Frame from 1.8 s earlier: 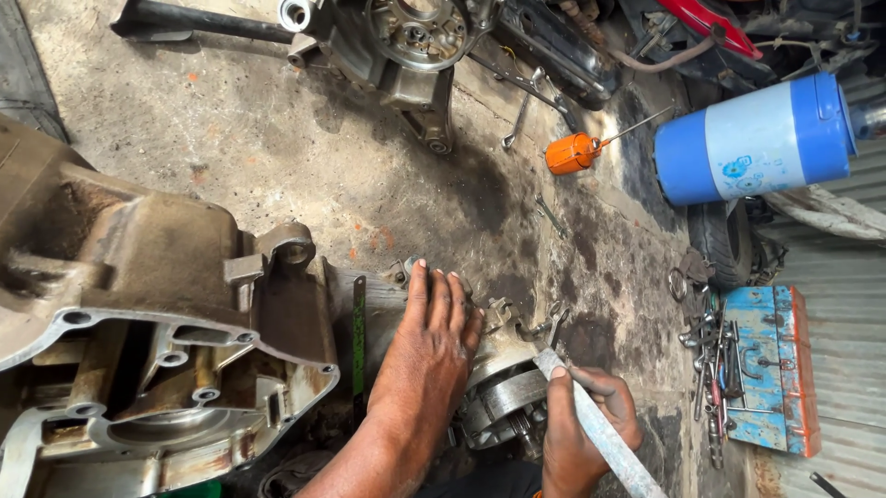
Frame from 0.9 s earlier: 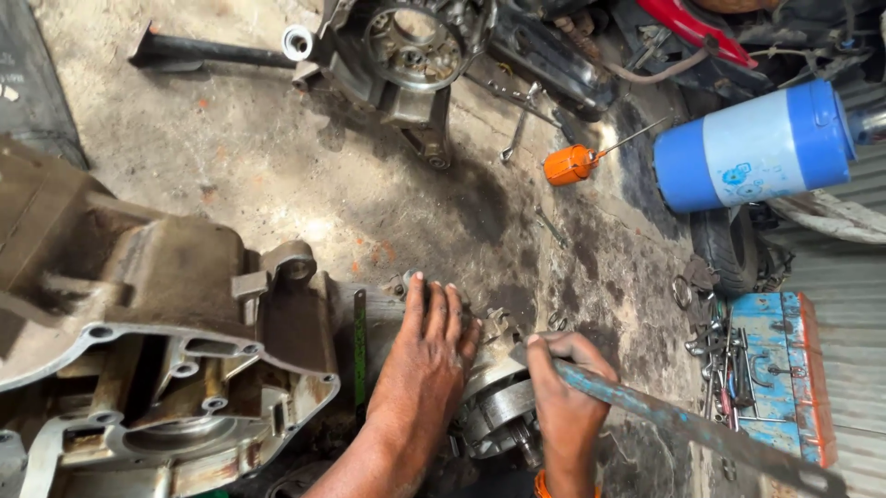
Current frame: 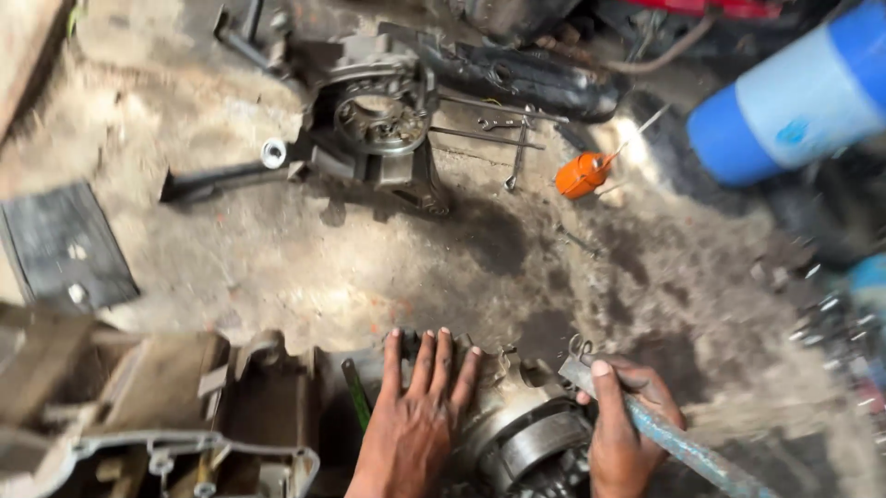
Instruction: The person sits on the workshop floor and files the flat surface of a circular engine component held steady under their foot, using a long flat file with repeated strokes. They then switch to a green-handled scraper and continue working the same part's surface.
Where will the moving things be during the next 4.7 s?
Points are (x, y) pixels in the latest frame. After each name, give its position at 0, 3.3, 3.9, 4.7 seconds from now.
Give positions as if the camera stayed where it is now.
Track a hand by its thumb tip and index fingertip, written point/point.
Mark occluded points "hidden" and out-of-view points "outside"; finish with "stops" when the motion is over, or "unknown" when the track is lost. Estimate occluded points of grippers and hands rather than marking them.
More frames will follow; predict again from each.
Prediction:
long flat blue-grey file: (674, 441) hidden (584, 342) (597, 290)
left hand: (453, 409)/(477, 350) outside/(396, 443) outside/(462, 488) (501, 393)/(478, 333)
right hand: (601, 366)/(604, 373) (468, 286)/(470, 273) (522, 344)/(517, 344) (535, 355)/(542, 344)

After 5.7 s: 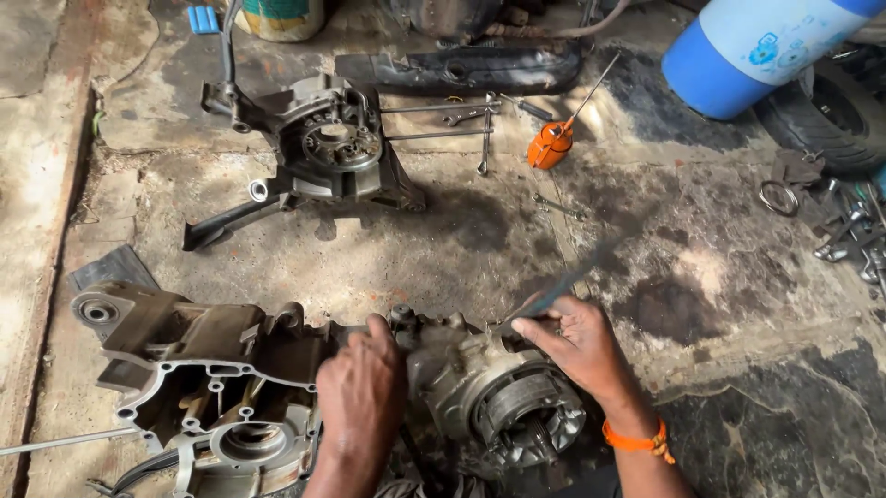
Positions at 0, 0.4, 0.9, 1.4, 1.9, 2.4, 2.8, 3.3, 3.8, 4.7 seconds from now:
long flat blue-grey file: (587, 264) (602, 289) hidden hidden hidden hidden hidden hidden hidden hidden
green-handled scraper blade: (411, 448) (411, 448) (324, 333) (554, 337) (591, 287) (561, 280) (617, 210) (571, 260) (606, 206) (606, 200)
left hand: (368, 352)/(362, 336) (364, 380)/(362, 316) (261, 297)/(189, 269) (437, 349)/(438, 341) (455, 350)/(438, 325) (433, 339)/(412, 309) (432, 338)/(404, 297) (430, 343)/(402, 295) (430, 341)/(400, 292) (424, 341)/(397, 290)
right hand: (520, 326)/(518, 316) (514, 335)/(512, 327) (480, 435)/(476, 415) (492, 366)/(481, 344) (527, 324)/(521, 309) (508, 328)/(509, 316) stops

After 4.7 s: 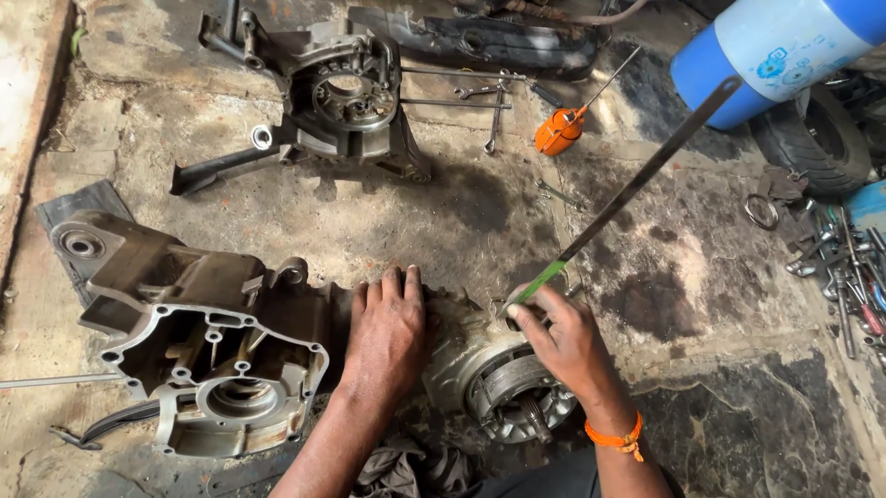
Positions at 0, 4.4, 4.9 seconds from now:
left hand: (428, 315)/(405, 262) (404, 452)/(404, 454) unknown

